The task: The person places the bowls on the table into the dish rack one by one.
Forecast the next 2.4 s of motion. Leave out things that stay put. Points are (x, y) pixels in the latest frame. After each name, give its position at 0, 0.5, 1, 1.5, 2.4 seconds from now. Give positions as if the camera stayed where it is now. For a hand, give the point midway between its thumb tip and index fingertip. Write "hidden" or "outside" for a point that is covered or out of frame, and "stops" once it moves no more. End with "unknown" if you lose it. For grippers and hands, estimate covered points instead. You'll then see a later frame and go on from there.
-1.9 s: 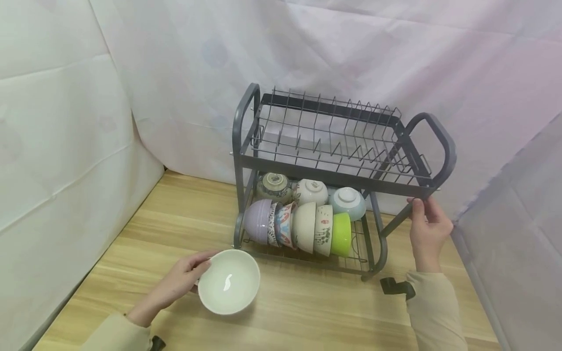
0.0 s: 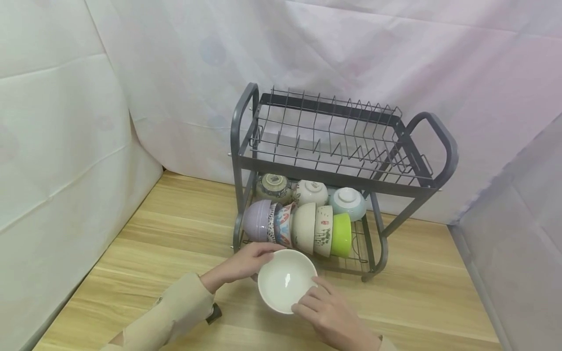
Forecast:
white ceramic bowl: (287, 281) (300, 279) (349, 262) (380, 240) (372, 237)
left hand: (282, 254) (271, 240) (234, 219) (238, 223) (237, 224)
right hand: (298, 313) (306, 316) (365, 285) (394, 254) (384, 246)

